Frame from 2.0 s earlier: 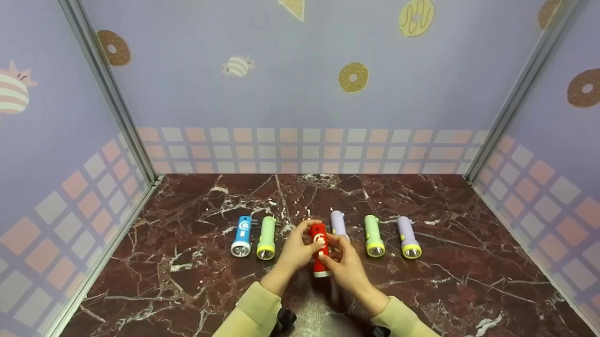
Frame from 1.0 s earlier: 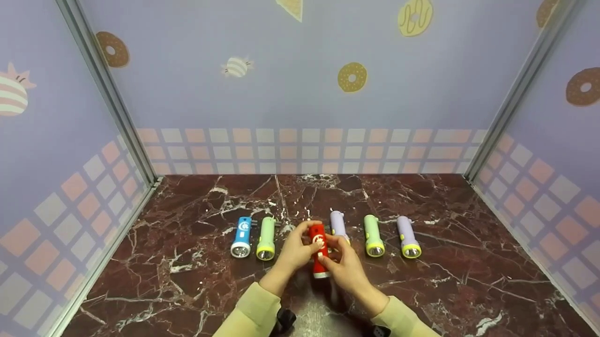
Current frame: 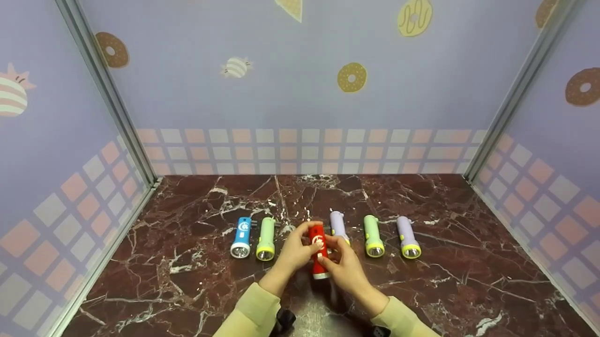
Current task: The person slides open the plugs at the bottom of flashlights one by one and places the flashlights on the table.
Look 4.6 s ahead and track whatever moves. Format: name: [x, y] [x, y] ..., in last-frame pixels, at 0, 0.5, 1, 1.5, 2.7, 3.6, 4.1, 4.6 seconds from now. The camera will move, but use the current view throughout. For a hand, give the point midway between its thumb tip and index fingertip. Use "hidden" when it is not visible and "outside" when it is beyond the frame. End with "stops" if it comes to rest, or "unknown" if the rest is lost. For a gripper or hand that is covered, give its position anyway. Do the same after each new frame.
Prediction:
left hand: [318, 231] [318, 230] [317, 226] [318, 226] [320, 226] [313, 221] stops

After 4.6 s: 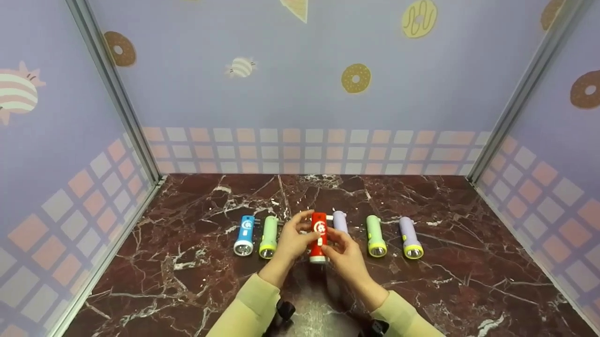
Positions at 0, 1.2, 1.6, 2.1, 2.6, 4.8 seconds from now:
red flashlight: [319, 238] [307, 228] [304, 228] [302, 231] [301, 233] [297, 238]
left hand: [313, 219] [302, 212] [299, 212] [293, 214] [292, 216] [291, 227]
right hand: [320, 234] [308, 223] [305, 223] [302, 225] [300, 228] [295, 232]

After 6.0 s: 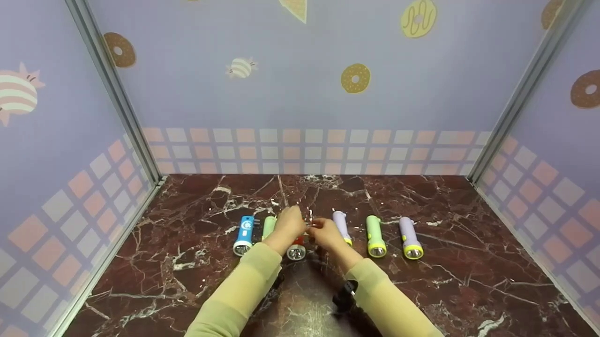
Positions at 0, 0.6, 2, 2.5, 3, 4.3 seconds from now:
left hand: [298, 217] [310, 206] unknown
right hand: [306, 222] [321, 211] [343, 215] [343, 220] [342, 221] [338, 221]

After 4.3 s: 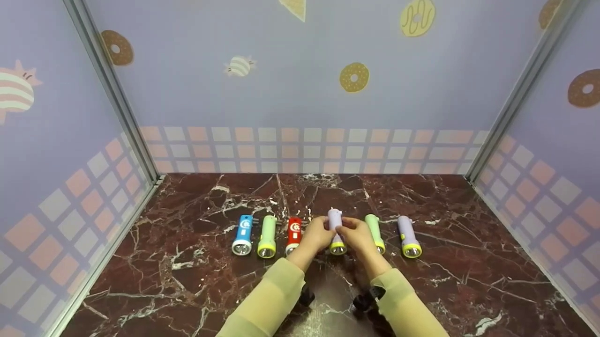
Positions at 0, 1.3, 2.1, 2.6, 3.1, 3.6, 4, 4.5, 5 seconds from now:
purple flashlight with yellow rim: [336, 231] [336, 236] [335, 238] [331, 241] [328, 245] stops
right hand: [337, 220] [336, 225] [336, 227] [332, 230] [327, 232] stops

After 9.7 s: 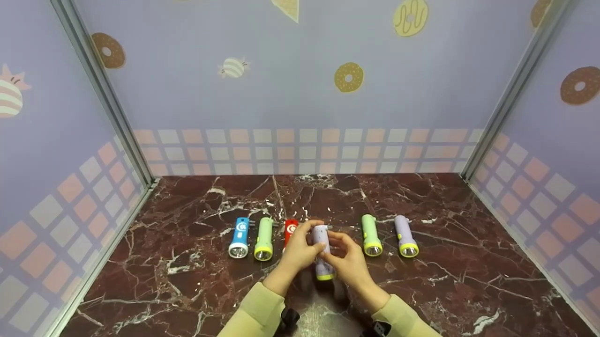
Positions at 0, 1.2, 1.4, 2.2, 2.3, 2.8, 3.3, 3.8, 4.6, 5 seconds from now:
purple flashlight with yellow rim: [322, 252] [322, 253] [322, 252] [325, 249] [326, 248] [326, 247] [325, 247] [323, 244] [319, 240] [320, 239]
left hand: [321, 231] [321, 232] [321, 232] [321, 226] [321, 225] [322, 225] [321, 224] [317, 222] [312, 219] [313, 218]

